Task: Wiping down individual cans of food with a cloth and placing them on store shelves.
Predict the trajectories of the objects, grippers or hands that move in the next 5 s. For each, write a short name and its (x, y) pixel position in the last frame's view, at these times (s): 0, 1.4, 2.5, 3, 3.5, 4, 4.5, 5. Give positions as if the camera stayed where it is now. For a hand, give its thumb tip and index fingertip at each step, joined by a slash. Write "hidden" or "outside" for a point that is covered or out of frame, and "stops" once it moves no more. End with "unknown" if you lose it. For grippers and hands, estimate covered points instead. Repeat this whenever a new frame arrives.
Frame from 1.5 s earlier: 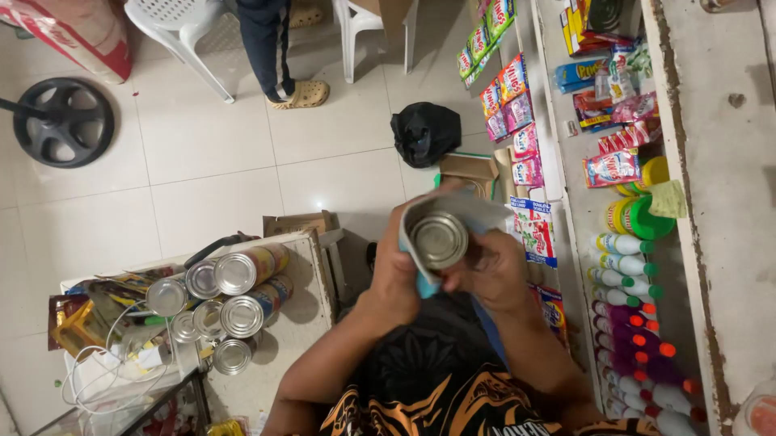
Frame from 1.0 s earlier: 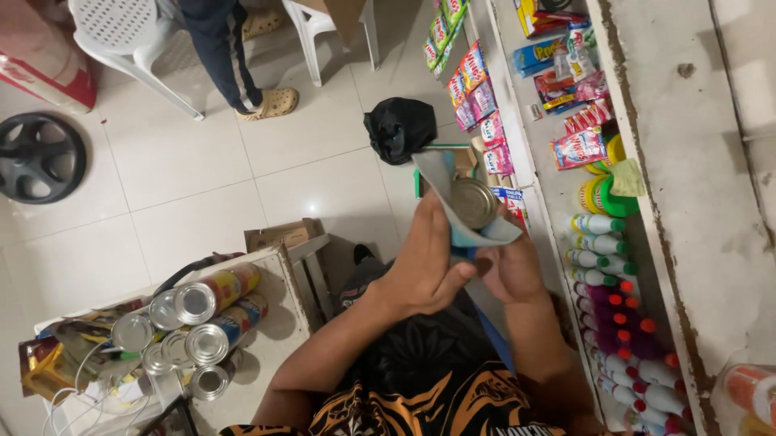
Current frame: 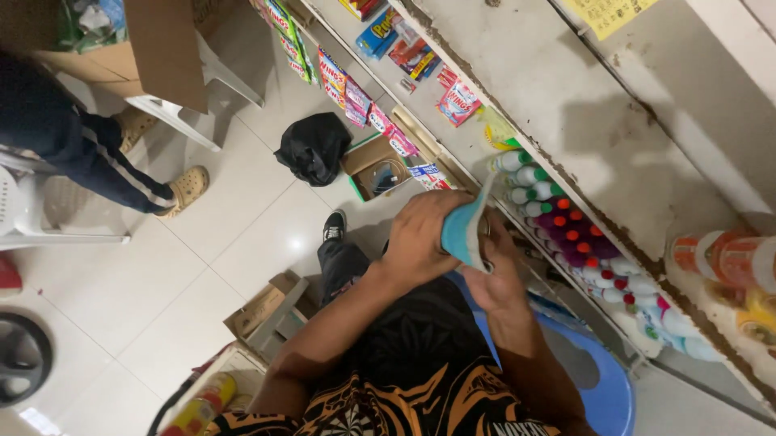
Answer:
blue and grey cloth: (464, 230) (438, 230) (435, 243) (431, 255) (429, 233) (424, 243) (422, 210) (417, 211)
small red-labelled food can: (478, 235) (446, 241) (443, 251) (442, 260) (442, 238) (437, 247) (439, 214) (434, 218)
left hand: (482, 245)/(469, 194) (443, 251)/(454, 195) (441, 265)/(455, 205) (453, 277)/(466, 224) (440, 273)/(452, 205) (449, 254)/(447, 206) (452, 219)/(440, 170) (451, 227)/(438, 175)
right hand: (479, 233)/(477, 204) (445, 246)/(435, 217) (450, 243)/(432, 239) (434, 279)/(427, 228) (421, 258)/(424, 219) (425, 269)/(430, 222) (436, 232)/(433, 202) (428, 231)/(426, 196)

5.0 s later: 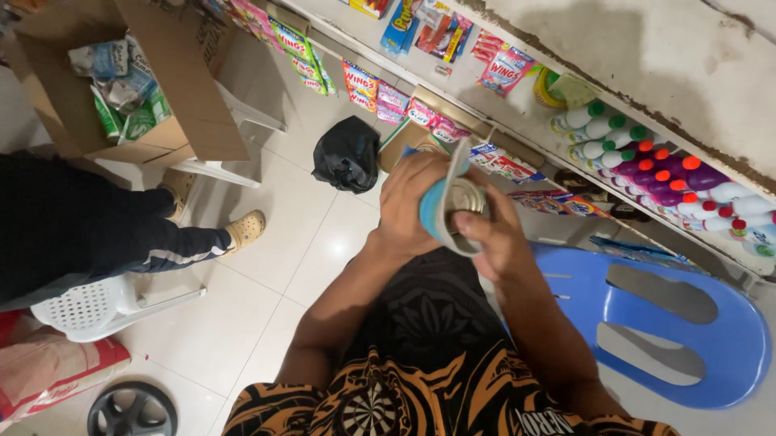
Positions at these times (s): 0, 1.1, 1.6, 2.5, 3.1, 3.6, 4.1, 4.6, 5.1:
blue and grey cloth: (439, 206) (430, 198) (444, 219) (465, 252) (457, 221) (467, 219) (481, 220) (452, 272) (460, 245)
small red-labelled food can: (460, 206) (450, 195) (466, 216) (478, 253) (474, 218) (483, 221) (496, 219) (488, 229) (480, 239)
left hand: (477, 213)/(451, 163) (472, 209)/(440, 161) (473, 219)/(455, 175) (472, 289)/(485, 219) (481, 243)/(474, 183) (486, 234)/(480, 176) (496, 240)/(492, 175) (453, 315)/(480, 250) (496, 251)/(479, 203)
right hand: (459, 220)/(448, 184) (506, 206)/(542, 236) (452, 228)/(447, 174) (476, 264)/(451, 173) (469, 228)/(455, 213) (481, 226)/(461, 205) (498, 230)/(485, 228) (479, 282)/(438, 208) (487, 249)/(466, 216)

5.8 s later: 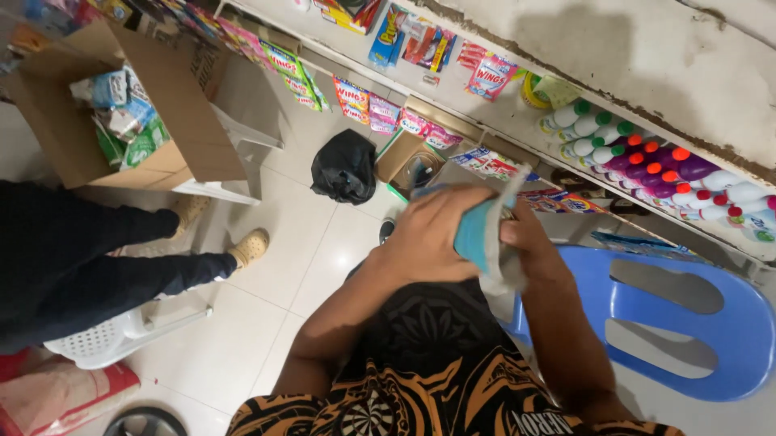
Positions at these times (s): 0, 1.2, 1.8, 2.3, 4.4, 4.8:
blue and grey cloth: (484, 233) (420, 178) (445, 189) (435, 192) (387, 182) (338, 245)
small red-labelled food can: (500, 230) (466, 153) outside outside outside outside
left hand: (497, 269)/(494, 189) (433, 186)/(435, 160) (449, 212)/(456, 214) (437, 200)/(448, 183) (380, 194)/(385, 190) (342, 254)/(345, 236)
right hand: (504, 233)/(484, 232) (483, 177)/(482, 151) outside outside (656, 28)/(719, 0) (363, 214)/(361, 179)

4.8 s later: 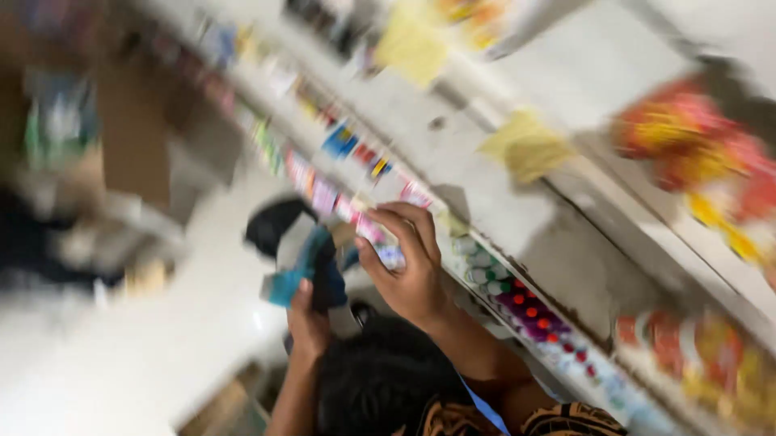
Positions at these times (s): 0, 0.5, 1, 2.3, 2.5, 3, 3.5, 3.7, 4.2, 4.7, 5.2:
blue and grey cloth: (308, 266) outside outside outside outside outside outside outside outside outside (224, 425)
small can with gold pull-tab lid: hidden outside outside outside outside outside outside outside outside outside (223, 422)
left hand: (309, 275)/(317, 262) outside outside outside outside outside outside outside outside outside (263, 411)/(222, 382)
right hand: (355, 241)/(368, 214) outside outside outside/(68, 417) outside/(108, 392) outside outside outside outside (179, 416)/(185, 389) (235, 431)/(255, 388)

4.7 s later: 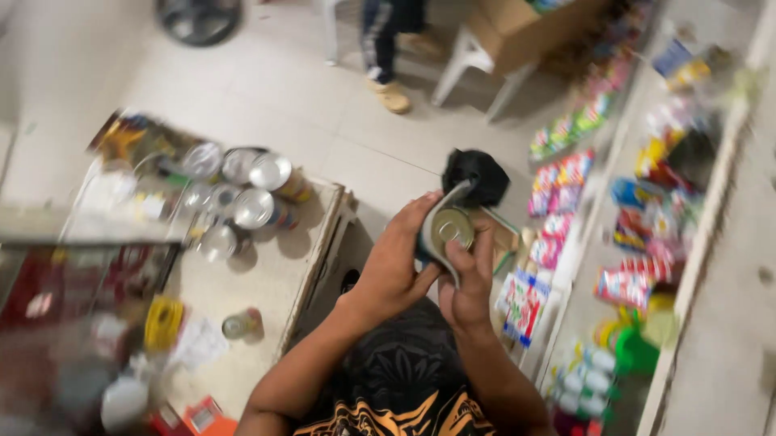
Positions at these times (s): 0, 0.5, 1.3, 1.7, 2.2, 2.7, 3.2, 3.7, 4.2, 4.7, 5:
blue and grey cloth: (430, 228) (466, 281) (561, 284) (575, 285) (571, 279) (587, 257) (582, 252) (602, 251) (613, 263) (592, 268) (585, 269)
small can with gold pull-tab lid: (451, 230) (492, 288) (563, 296) (575, 302) (566, 299) (598, 276) (578, 272) (609, 269) (605, 280) (593, 286) (576, 289)
left hand: (449, 257)/(434, 194) (497, 309)/(502, 257) (589, 299)/(599, 258) (591, 313)/(621, 280) (547, 305)/(615, 296) (586, 293)/(634, 261) (579, 292)/(629, 267) (607, 281)/(648, 254) (620, 274)/(656, 269) (600, 285)/(640, 278) (590, 295)/(632, 282)
right hand: (458, 240)/(467, 223) (476, 298)/(506, 287) (531, 313)/(529, 274) (533, 320)/(546, 284) (537, 312)/(529, 276) (559, 284)/(558, 259) (545, 285)/(545, 260) (564, 279)/(566, 250) (560, 284)/(557, 259) (538, 280)/(551, 271) (514, 291)/(526, 277)

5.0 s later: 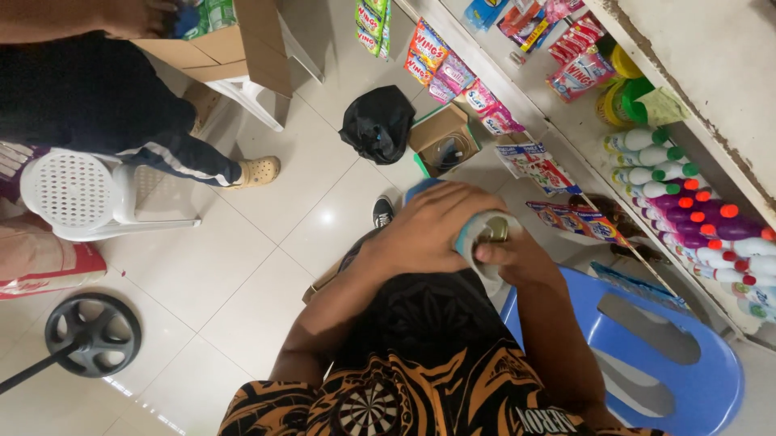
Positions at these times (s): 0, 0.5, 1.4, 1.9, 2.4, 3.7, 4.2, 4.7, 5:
blue and grey cloth: (468, 240) (476, 240) (461, 257) (459, 248) (461, 251) (463, 222) (466, 218) (472, 213) (470, 210)
small can with gold pull-tab lid: (491, 235) (495, 236) (477, 246) (476, 238) (481, 243) (485, 217) (487, 211) (502, 207) (502, 202)
left hand: (493, 253)/(502, 199) (505, 248)/(511, 193) (493, 257)/(495, 202) (496, 260)/(495, 199) (494, 261)/(496, 208) (507, 252)/(503, 178) (503, 243)/(497, 172) (501, 258)/(504, 168) (502, 238)/(502, 167)
right hand: (477, 254)/(472, 229) (492, 253)/(478, 218) (480, 256)/(459, 214) (496, 232)/(468, 214) (479, 255)/(466, 225) (493, 225)/(468, 211) (494, 220)/(473, 203) (512, 219)/(486, 194) (504, 214)/(485, 189)

